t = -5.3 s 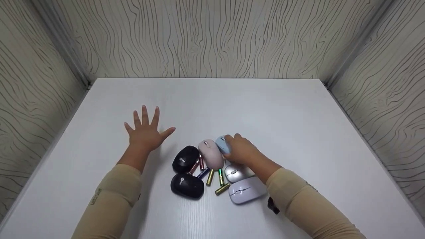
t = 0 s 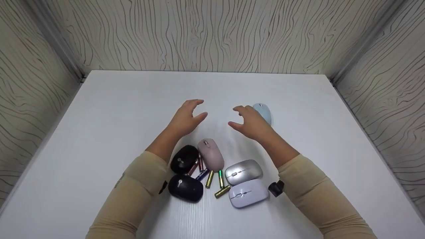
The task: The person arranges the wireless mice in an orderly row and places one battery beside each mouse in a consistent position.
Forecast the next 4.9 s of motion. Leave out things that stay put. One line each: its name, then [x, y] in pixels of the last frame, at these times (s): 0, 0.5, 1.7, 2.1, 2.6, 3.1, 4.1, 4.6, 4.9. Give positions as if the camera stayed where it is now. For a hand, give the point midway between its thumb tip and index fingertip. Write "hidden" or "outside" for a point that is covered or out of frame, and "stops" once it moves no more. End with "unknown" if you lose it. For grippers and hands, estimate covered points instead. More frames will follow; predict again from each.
pink wireless mouse: [211, 154] [211, 154] [208, 152] [208, 152] [209, 148] [212, 141] [224, 115] [224, 109] [224, 111]
left hand: [211, 113] [207, 118] [207, 128] unknown
right hand: [237, 122] [233, 128] [212, 156] [213, 157] [213, 152] [218, 146] [229, 121] [229, 112] [231, 113]

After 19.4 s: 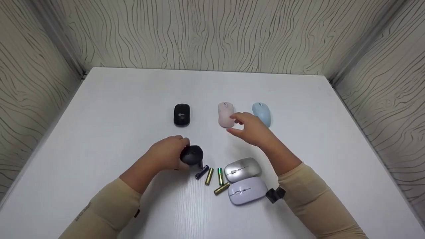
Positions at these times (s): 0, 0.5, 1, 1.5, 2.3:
glossy black wireless mouse: [189, 155] [186, 136] [185, 137] [183, 140] [182, 141]
left hand: [193, 164] [191, 141] stops
right hand: [234, 129] [226, 122] [222, 121] [220, 124] [217, 128]

